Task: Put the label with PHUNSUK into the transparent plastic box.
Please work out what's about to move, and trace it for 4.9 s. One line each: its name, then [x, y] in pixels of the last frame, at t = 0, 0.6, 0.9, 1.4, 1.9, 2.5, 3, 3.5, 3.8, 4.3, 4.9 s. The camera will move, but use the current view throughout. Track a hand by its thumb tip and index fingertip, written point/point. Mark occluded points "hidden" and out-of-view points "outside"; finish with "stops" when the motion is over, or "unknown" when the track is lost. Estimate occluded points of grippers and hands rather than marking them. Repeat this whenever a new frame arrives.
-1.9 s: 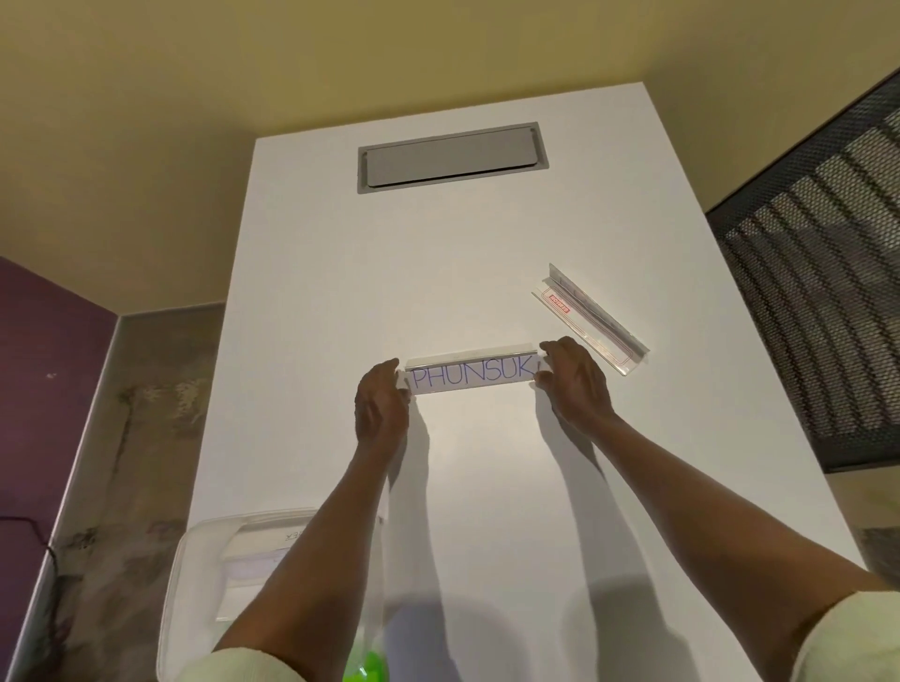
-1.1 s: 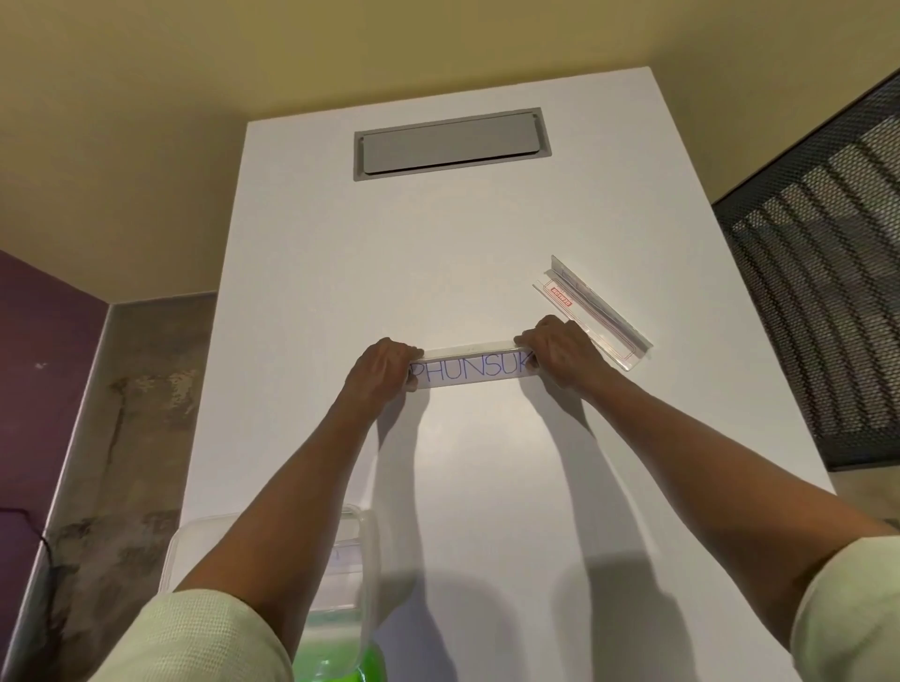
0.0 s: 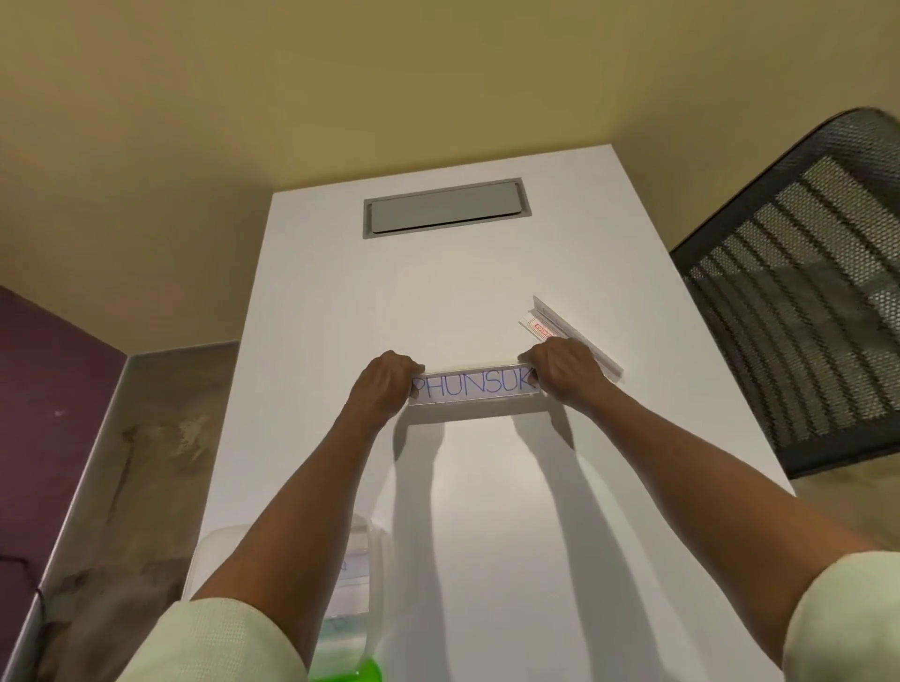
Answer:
PHUNSUK name label: [475, 382] [485, 368] [477, 364] [443, 387] [345, 436] [262, 500] [264, 538] [296, 561] [307, 576] [315, 599] [317, 606]
left hand: [402, 376]/[415, 379] [398, 369]/[417, 360] [362, 386]/[396, 376] [310, 427]/[339, 441] [184, 510]/[228, 507] [88, 573]/[134, 580] [108, 603]/[149, 604] [174, 608]/[203, 578] [186, 632]/[215, 596] [202, 615]/[223, 605] [211, 616]/[230, 601]
right hand: [535, 366]/[527, 358] [573, 363]/[561, 349] [589, 377]/[576, 359] [562, 412]/[577, 428] [438, 454]/[437, 445] [341, 517]/[343, 507] [326, 564]/[330, 545] [346, 584]/[348, 567] [350, 594]/[348, 575] [347, 597]/[346, 592] [323, 595]/[344, 598]

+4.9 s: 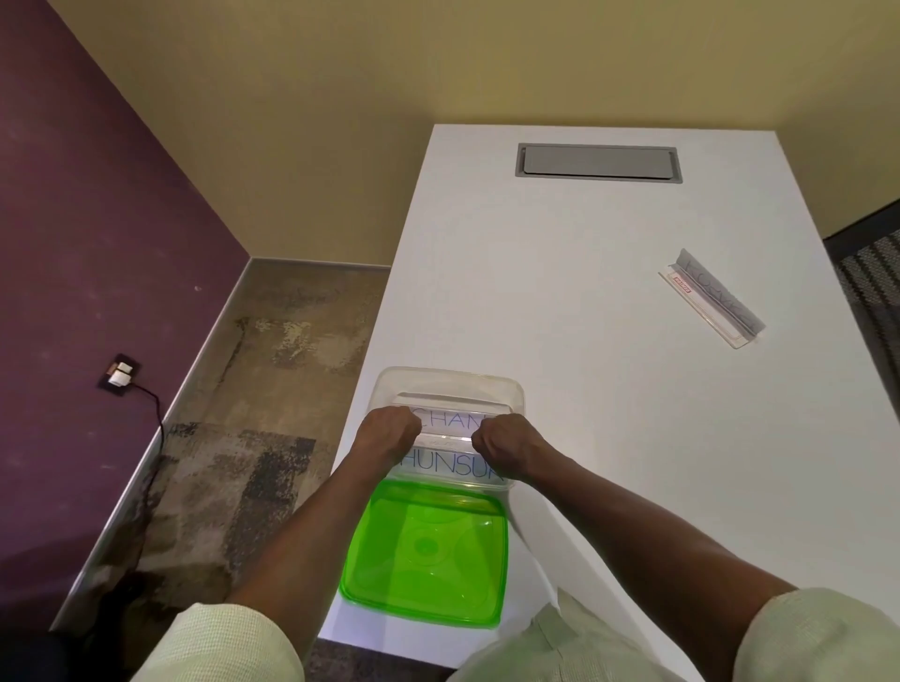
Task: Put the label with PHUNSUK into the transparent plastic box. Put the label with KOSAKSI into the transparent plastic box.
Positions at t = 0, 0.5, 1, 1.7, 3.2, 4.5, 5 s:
KOSAKSI name label: [713, 298] [713, 298] [713, 298] [713, 298] [713, 298] [723, 300] [725, 267]
left hand: [390, 425]/[398, 423] [392, 425]/[404, 419] [443, 398]/[434, 378] [541, 356]/[533, 326] [676, 263]/[666, 254] [694, 241]/[707, 246] [679, 241]/[683, 235]
right hand: [483, 430]/[494, 441] [480, 444]/[484, 429] [509, 395]/[527, 396] [649, 375]/[667, 388] [806, 342]/[801, 350] [778, 327]/[773, 330] [791, 299]/[787, 304]

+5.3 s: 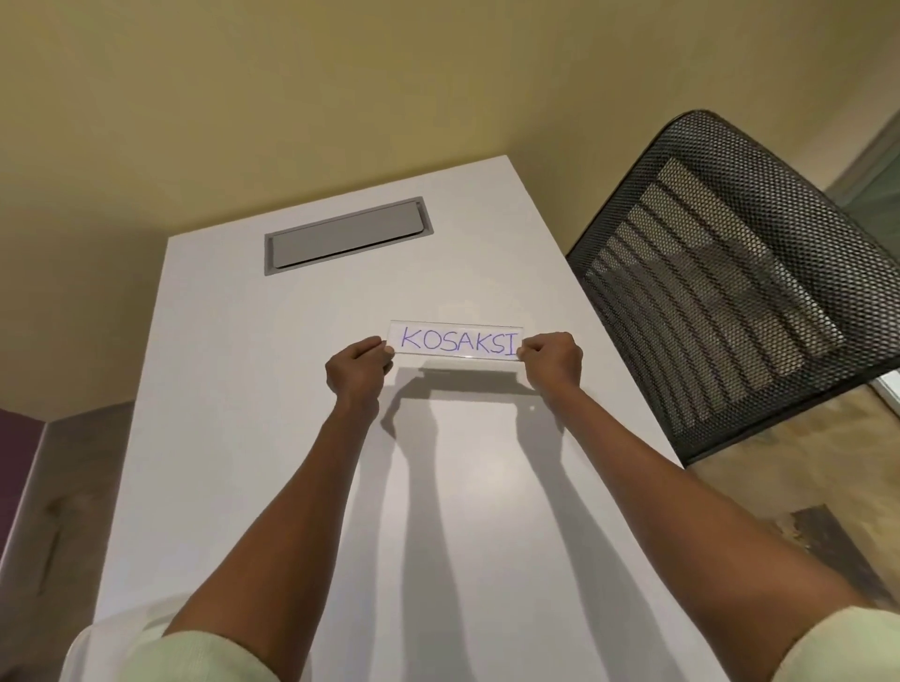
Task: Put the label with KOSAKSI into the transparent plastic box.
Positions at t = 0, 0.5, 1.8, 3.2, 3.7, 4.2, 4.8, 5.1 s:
KOSAKSI name label: [457, 342] [450, 375] [465, 435] [466, 438] [467, 438] [470, 435] [442, 425] [405, 427]
left hand: [393, 354]/[384, 344] [390, 404]/[379, 393] [410, 463]/[406, 455] [399, 446]/[412, 427] [402, 438]/[414, 427] [401, 439]/[409, 437] [341, 441]/[372, 411] [284, 449]/[318, 414]
right hand: [530, 358]/[530, 362] [516, 378]/[518, 369] [528, 436]/[522, 430] [527, 430]/[514, 407] [529, 430]/[516, 407] [529, 413]/[516, 405] [522, 417]/[519, 412] [492, 425]/[488, 413]

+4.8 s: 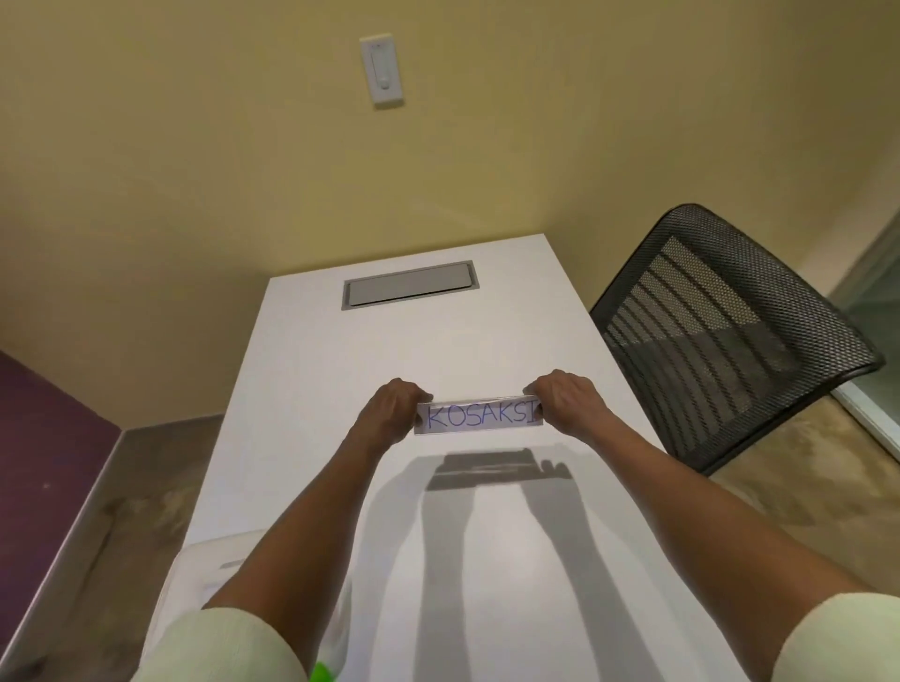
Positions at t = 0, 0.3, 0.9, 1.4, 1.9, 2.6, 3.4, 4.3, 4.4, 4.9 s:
KOSAKSI name label: [478, 415] [450, 410] [345, 465] [259, 521] [217, 557] [226, 576] [237, 580] [248, 586] stops
left hand: [403, 410]/[426, 394] [366, 401]/[391, 383] [270, 453]/[288, 453] [167, 516]/[202, 497] [131, 570]/[158, 536] [152, 589]/[183, 557] [172, 570]/[196, 559] [190, 576]/[203, 575] [189, 576]/[203, 574] [187, 570]/[202, 565]
right hand: [543, 408]/[541, 404] [519, 402]/[516, 394] [426, 449]/[423, 438] [349, 493]/[347, 485] [298, 531]/[302, 513] [298, 541]/[292, 541] [296, 540]/[297, 543] [294, 555]/[302, 567] [286, 548]/[295, 558] [288, 547]/[290, 551]

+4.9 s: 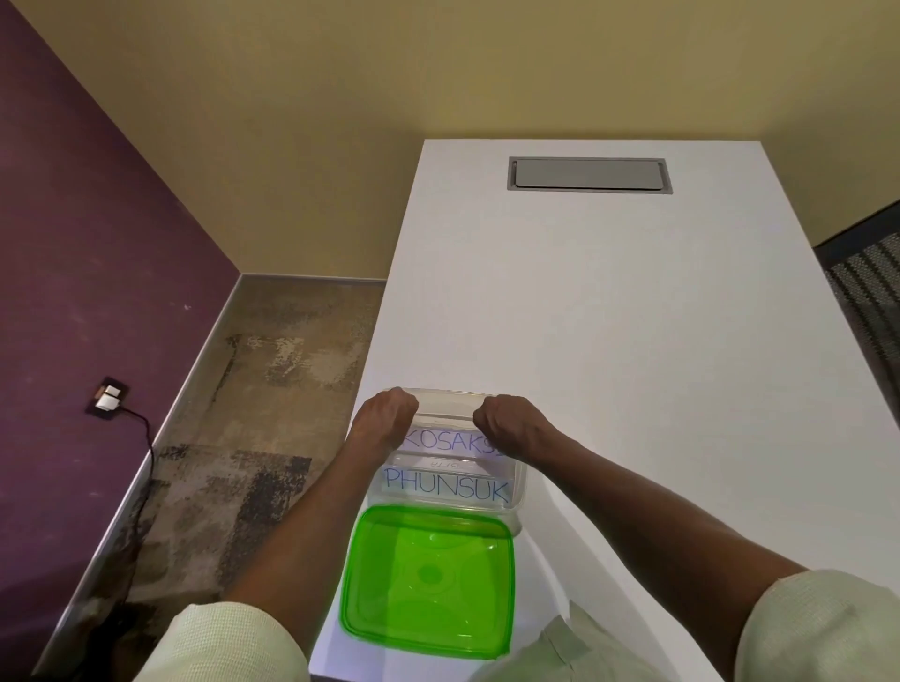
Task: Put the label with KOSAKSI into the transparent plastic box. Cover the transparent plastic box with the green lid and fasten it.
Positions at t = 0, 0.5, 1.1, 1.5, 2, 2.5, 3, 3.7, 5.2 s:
KOSAKSI name label: [449, 440] [637, 376] stops
transparent plastic box: [446, 456] [446, 456] [444, 454] [446, 452] [488, 420] [609, 386] [664, 374] [649, 384] [651, 398]
left hand: [393, 410]/[402, 409] [389, 396]/[384, 386] [358, 433]/[358, 441] [361, 440]/[373, 444] [395, 412]/[411, 414] [513, 370]/[525, 377] [575, 352]/[579, 365] [568, 359]/[572, 373] [451, 423]/[454, 427]
right hand: [494, 414]/[490, 418] [537, 413]/[533, 414] [536, 453]/[533, 455] [532, 461]/[531, 462] [592, 430]/[592, 435] [726, 396]/[737, 404] [776, 386]/[784, 394] [748, 386]/[758, 391] [640, 378]/[641, 393]

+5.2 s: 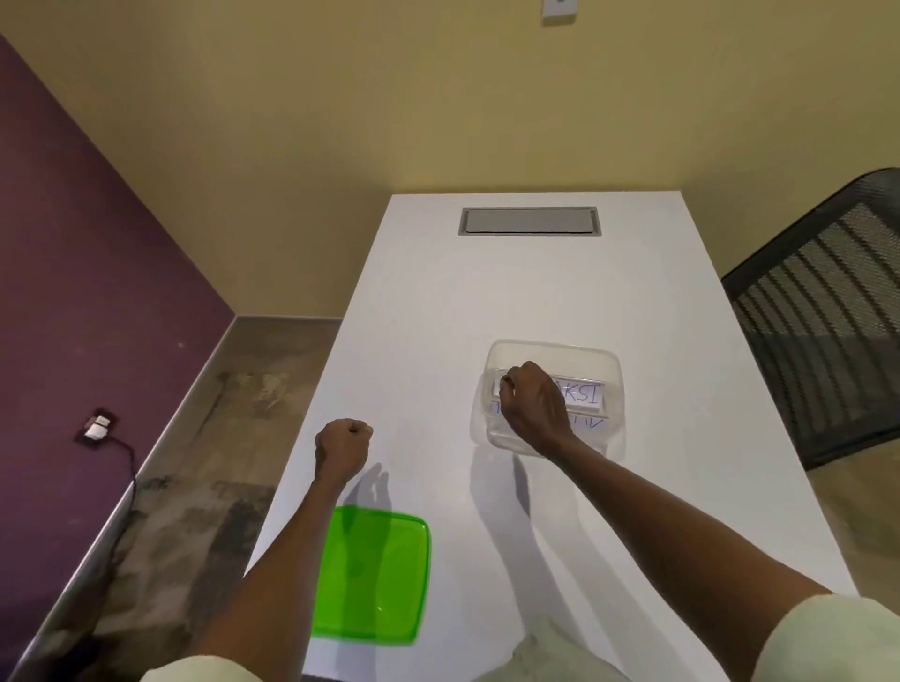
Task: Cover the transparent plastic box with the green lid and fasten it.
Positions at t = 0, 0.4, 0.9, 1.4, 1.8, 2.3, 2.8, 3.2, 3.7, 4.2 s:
green plastic lid: [364, 572] [364, 572] [370, 568] [370, 570] [381, 521] [439, 436] [514, 371] [535, 338] [531, 334] [527, 327]
left hand: [367, 429]/[372, 434] [321, 488]/[316, 483] [308, 535]/[283, 531] [299, 543]/[286, 551] [298, 504]/[295, 512] [357, 415]/[354, 411] [434, 358]/[439, 361] [446, 331]/[440, 352] [481, 348]/[487, 355] [467, 331]/[474, 334]
right hand: [515, 383]/[517, 396] [454, 453]/[459, 460] [441, 545]/[440, 544] [428, 573]/[429, 579] [425, 531]/[442, 524] [482, 454]/[502, 456] [588, 386]/[589, 374] [641, 359]/[626, 337] [638, 327]/[629, 320] [658, 313]/[642, 304]

